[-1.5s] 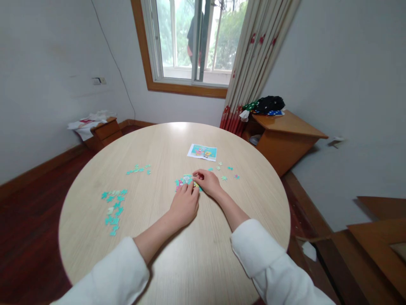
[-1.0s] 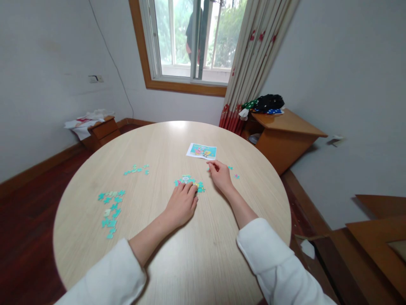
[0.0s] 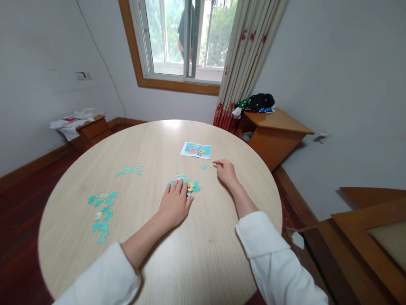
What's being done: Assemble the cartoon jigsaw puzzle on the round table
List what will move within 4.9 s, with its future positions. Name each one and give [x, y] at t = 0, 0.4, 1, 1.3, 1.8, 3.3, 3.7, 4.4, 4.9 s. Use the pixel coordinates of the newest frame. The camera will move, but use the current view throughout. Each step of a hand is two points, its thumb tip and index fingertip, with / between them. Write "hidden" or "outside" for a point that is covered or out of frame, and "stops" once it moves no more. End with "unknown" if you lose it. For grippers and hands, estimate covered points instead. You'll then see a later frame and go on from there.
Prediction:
teal jigsaw piece with pale back: [205, 168] [205, 168] [204, 170] [204, 171] [204, 171] [186, 180] [182, 176] stops
left hand: [191, 196]/[187, 184] [190, 197]/[187, 185] [191, 196]/[188, 188] [191, 197]/[188, 188] [191, 197]/[187, 188] [187, 184]/[186, 188] [185, 179]/[183, 184] [188, 182]/[186, 186] [186, 180]/[183, 183]
right hand: [219, 165]/[211, 164] [216, 166]/[208, 165] [203, 171]/[200, 169] [202, 171]/[203, 168] [203, 172]/[205, 170] [187, 178]/[186, 176] [191, 173]/[186, 169] [188, 176]/[189, 177] [189, 176]/[189, 176]

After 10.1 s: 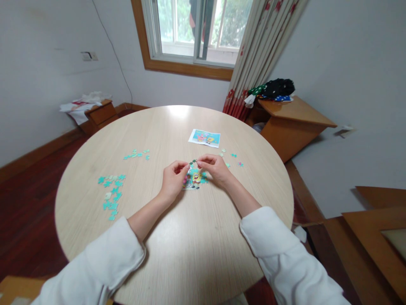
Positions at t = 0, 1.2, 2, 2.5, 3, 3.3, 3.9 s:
teal jigsaw piece with pale back: [193, 162] [195, 165] [200, 167] [198, 169] stops
left hand: [192, 165]/[190, 168] [195, 167]/[194, 169] [197, 175]/[199, 177] [193, 171]/[193, 173] [193, 170]/[192, 172] [193, 170]/[192, 172] [186, 165]/[187, 166]

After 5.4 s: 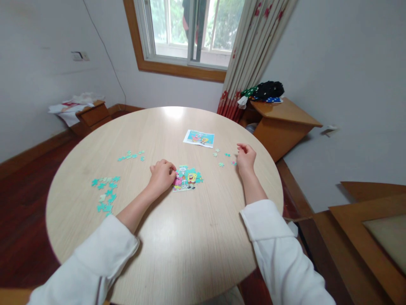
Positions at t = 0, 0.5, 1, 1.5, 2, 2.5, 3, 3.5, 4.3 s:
teal jigsaw piece: [142, 152] [142, 152] [142, 152] [142, 152] [142, 152] [142, 152] [138, 156] [134, 158] [139, 157]
left hand: [173, 172]/[175, 173] [171, 172]/[175, 174] [168, 172]/[176, 174] [162, 167]/[168, 166] [110, 155]/[115, 154] unknown
right hand: [241, 151]/[237, 146] [244, 149]/[242, 146] [234, 150]/[231, 147] [230, 150]/[227, 149] [228, 151]/[225, 150] [227, 152]/[223, 151] stops

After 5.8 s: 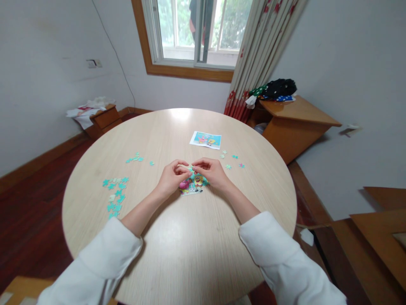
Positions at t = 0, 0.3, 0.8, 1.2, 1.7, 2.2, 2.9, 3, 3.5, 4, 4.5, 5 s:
teal jigsaw piece: [191, 169] [191, 168] [196, 166] [200, 166] [200, 167] [196, 168] stops
left hand: [195, 174]/[188, 167] [194, 173]/[186, 167] [187, 172]/[187, 172] [188, 180]/[193, 179] [191, 183]/[194, 180] stops
right hand: [191, 168]/[191, 167] [192, 168]/[190, 167] [197, 164]/[194, 163] [202, 165]/[197, 165] [200, 167]/[198, 167] [197, 169]/[194, 168] stops

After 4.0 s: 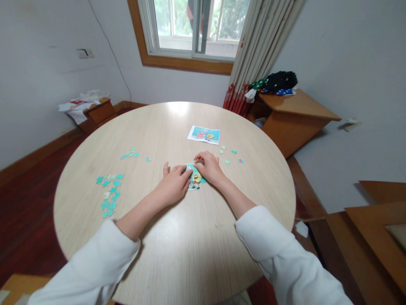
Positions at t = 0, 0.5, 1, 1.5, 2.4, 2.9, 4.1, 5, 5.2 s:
light green jigsaw piece: [227, 162] [227, 162] [227, 162] [227, 162] [227, 162] hidden [228, 162] [214, 160] [194, 167]
left hand: [188, 179]/[193, 174] [188, 180]/[194, 174] [189, 180]/[193, 174] [189, 179]/[192, 174] [184, 173]/[190, 170] [169, 161]/[168, 163] [170, 167]/[168, 168] [174, 165]/[172, 168] [180, 163]/[180, 172]
right hand: [196, 165]/[194, 161] [195, 165]/[193, 164] [195, 166]/[193, 165] [194, 166]/[194, 166] [206, 157]/[205, 157] [208, 156]/[207, 156] [227, 162]/[229, 160] [213, 161]/[216, 160] [191, 168]/[193, 167]

